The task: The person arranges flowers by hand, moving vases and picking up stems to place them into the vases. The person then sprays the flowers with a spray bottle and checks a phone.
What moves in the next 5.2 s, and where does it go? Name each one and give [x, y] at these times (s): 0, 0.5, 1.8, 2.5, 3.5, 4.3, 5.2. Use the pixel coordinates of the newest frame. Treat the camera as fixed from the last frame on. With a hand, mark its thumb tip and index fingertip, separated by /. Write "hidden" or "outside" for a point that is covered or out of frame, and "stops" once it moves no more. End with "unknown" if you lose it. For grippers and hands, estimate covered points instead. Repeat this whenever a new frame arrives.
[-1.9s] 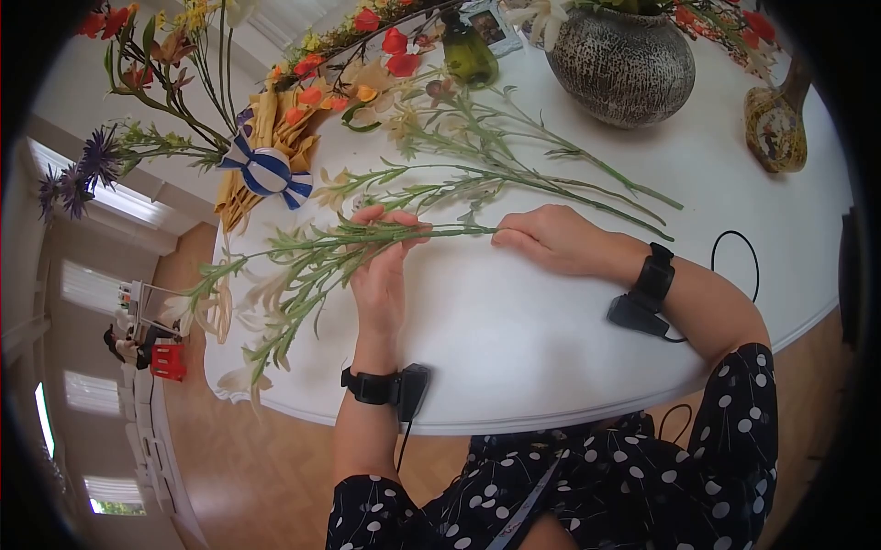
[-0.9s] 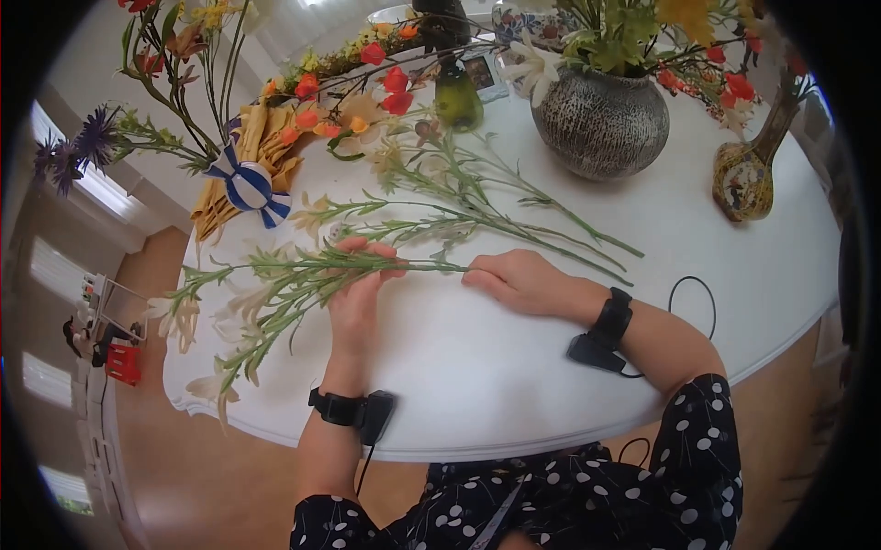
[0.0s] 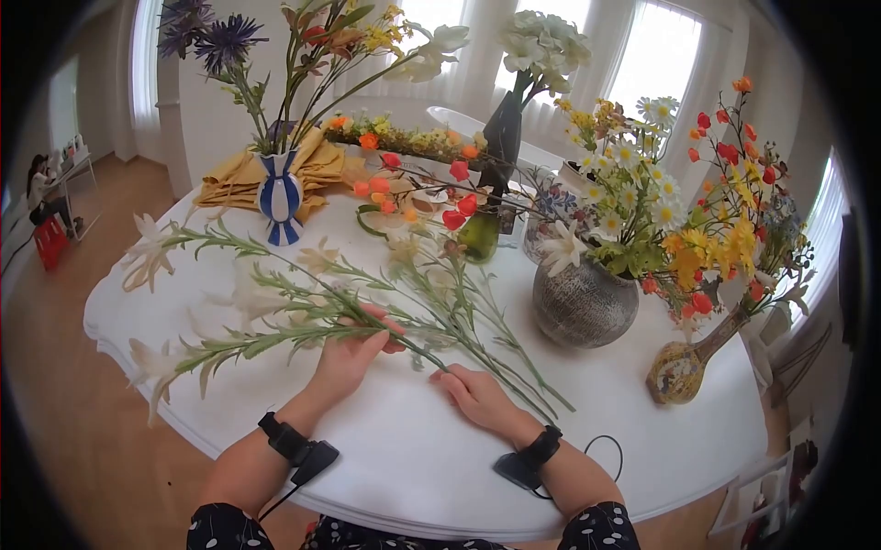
white lily stem: [296, 309] [269, 303] [250, 282] [259, 261] [298, 163] [275, 177] [521, 108]
red and orange lantern flower branch: [438, 190] [438, 190] [438, 190] [438, 190] [438, 190] [508, 95] [651, 131]
left hand: [383, 334]/[382, 313] [360, 317]/[360, 309] [340, 297]/[349, 297] [345, 292]/[350, 300] [398, 215]/[393, 240] [364, 215]/[364, 241] [598, 154]/[584, 171]
right hand: [444, 379]/[437, 381] [444, 380]/[435, 382] [449, 379]/[441, 381] [450, 381]/[444, 377] [482, 349]/[473, 343] [529, 200]/[536, 187] [612, 162]/[639, 146]

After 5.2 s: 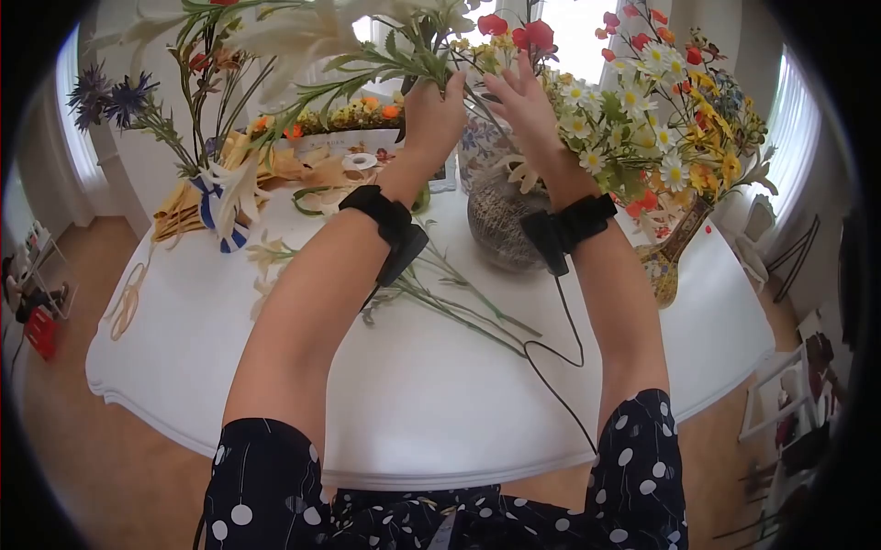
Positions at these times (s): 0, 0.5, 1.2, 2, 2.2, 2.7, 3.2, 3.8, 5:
white lily stem: [379, 58] [436, 86] [443, 119] [423, 140] [422, 142] [447, 120] [436, 131] [421, 147] [422, 134]
red and orange lantern flower branch: [523, 34] [529, 35] [391, 122] [391, 122] [391, 122] [518, 49] [425, 55] [387, 110] [387, 110]
white daisy bunch: [633, 124] [633, 124] [633, 124] [633, 124] [633, 124] [633, 124] [633, 124] [633, 124] [653, 165]
left hand: [466, 74]/[463, 94] [509, 132]/[504, 128] [503, 159]/[513, 148] [505, 172]/[509, 169] [503, 170]/[507, 165] [509, 173]/[511, 160] [504, 172]/[502, 157] [513, 171]/[510, 171] [489, 143]/[492, 142]
right hand: [482, 75]/[522, 55] [492, 84]/[521, 57] [459, 188]/[494, 124] [438, 244]/[455, 192] [461, 196]/[474, 147] [523, 74]/[529, 68] [487, 94]/[486, 76] [479, 189]/[466, 155] [560, 194]/[576, 187]

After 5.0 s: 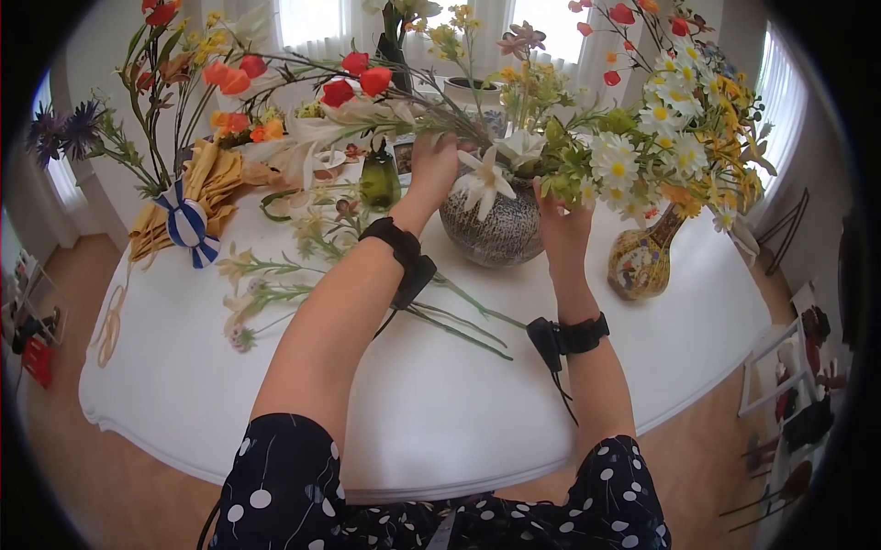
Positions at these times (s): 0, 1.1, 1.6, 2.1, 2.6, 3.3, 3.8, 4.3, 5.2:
white lily stem: [385, 126] [426, 104] [414, 125] [394, 117] stops
pale green stem with cream spiky flowers: [330, 227] [330, 227] [330, 227] [330, 227] [330, 227] [330, 227] [372, 248] [367, 224] [341, 229]
leafy stem with peach and brown lilies: [296, 275] [296, 275] [296, 275] [296, 275] [296, 275] [280, 297] [277, 297] [275, 296] [267, 296]
pink scabiosa stem: [285, 319] [285, 319] [285, 319] [285, 319] [285, 319] [263, 324] stops
white daisy bunch: [640, 148] [626, 119] [629, 139] stops
left hand: [453, 132]/[457, 131] [483, 143]/[476, 128] [454, 158]/[457, 149] [371, 270]/[382, 260] [351, 312]/[374, 317] [338, 298]/[357, 297] [330, 298]/[341, 292] [311, 292]/[318, 290] [309, 287]/[342, 295]
right hand: [535, 183]/[553, 174] [534, 172]/[538, 169] [536, 219]/[559, 195] [413, 307]/[409, 290] [394, 316]/[391, 294] [385, 317]/[373, 305] [446, 285]/[450, 270] [444, 263]/[445, 254] [433, 272]/[434, 263]

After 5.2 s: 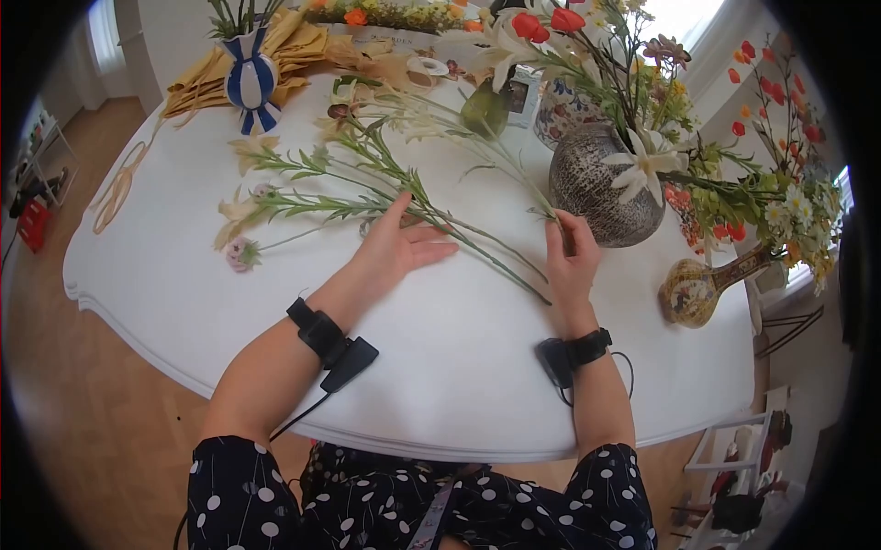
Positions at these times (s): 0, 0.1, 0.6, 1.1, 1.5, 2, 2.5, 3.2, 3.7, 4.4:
pale green stem with cream spiky flowers: [475, 142] [475, 142] [469, 137] [449, 160] [446, 151] [446, 158] [448, 160] [465, 132] [387, 201] [349, 239]
left hand: [404, 190]/[435, 213] [409, 192]/[440, 216] [404, 197]/[437, 212] [403, 192]/[445, 217] [406, 198]/[440, 223] [440, 222]/[459, 230] [400, 192]/[387, 182] [397, 189]/[401, 182] [440, 207]/[437, 171] [470, 229]/[487, 214]
right hand: [550, 225]/[554, 217] [550, 225]/[553, 217] [557, 234]/[560, 226] [535, 237]/[539, 227] [534, 232]/[536, 223] [525, 231]/[527, 222] [533, 233]/[535, 223] [551, 228]/[554, 223] [509, 251]/[507, 241] [520, 243]/[509, 233]

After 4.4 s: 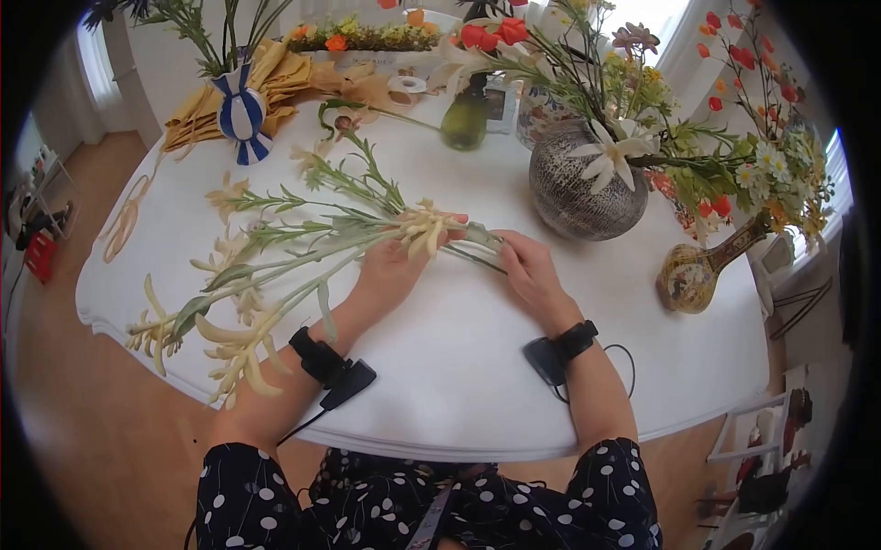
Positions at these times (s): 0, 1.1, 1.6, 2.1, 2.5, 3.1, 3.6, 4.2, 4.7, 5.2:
pale green stem with cream spiky flowers: [337, 254] outside outside outside outside outside [643, 20] [649, 52] [660, 68] [665, 108]
left hand: [441, 233]/[457, 218] outside [647, 4]/[638, 4] outside outside outside [640, 70]/[629, 63] [625, 109]/[616, 104] [634, 110]/[625, 101] [609, 83]/[596, 78]
right hand: [499, 244]/[488, 236] [519, 243]/[504, 242] stops

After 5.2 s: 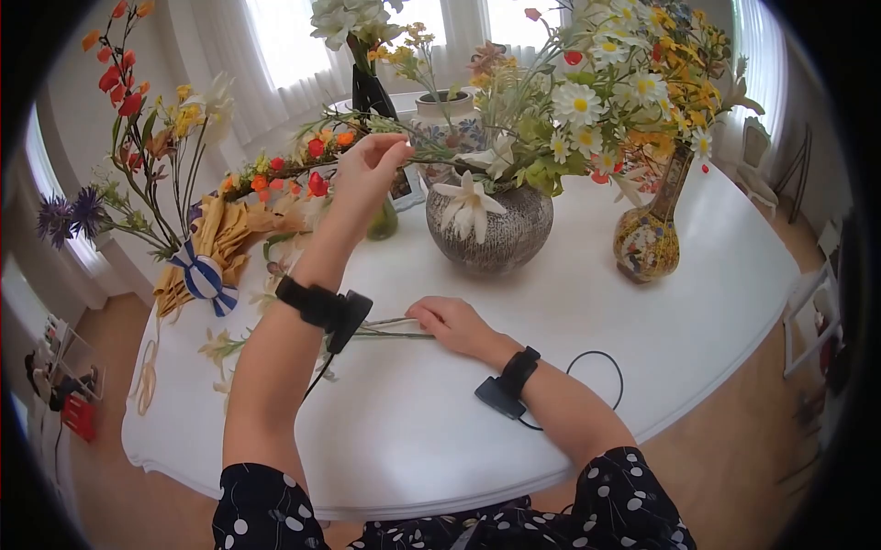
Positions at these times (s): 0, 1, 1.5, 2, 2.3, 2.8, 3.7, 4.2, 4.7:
leafy stem with peach and brown lilies: [255, 337] [286, 332] [284, 323] [281, 312] [274, 249] [300, 208] [295, 267] [298, 295] [297, 278]
pink scabiosa stem: [326, 351] [326, 351] [326, 351] [302, 344] [321, 335] [334, 337] [331, 352] [327, 363] [335, 371]
left hand: [403, 142]/[405, 139] [341, 343]/[361, 343] [324, 336]/[338, 331] [323, 335]/[346, 332] [331, 340]/[348, 341] [336, 343]/[355, 351] [345, 366]/[354, 365] [361, 387]/[364, 384] [371, 394]/[369, 387]
right hand: [418, 312]/[414, 315] [402, 336]/[402, 330] [394, 330]/[394, 325] [395, 321]/[396, 316] [411, 296]/[409, 291] [424, 282]/[423, 275] [415, 301]/[414, 297] [414, 315]/[412, 311] [415, 303]/[411, 298]

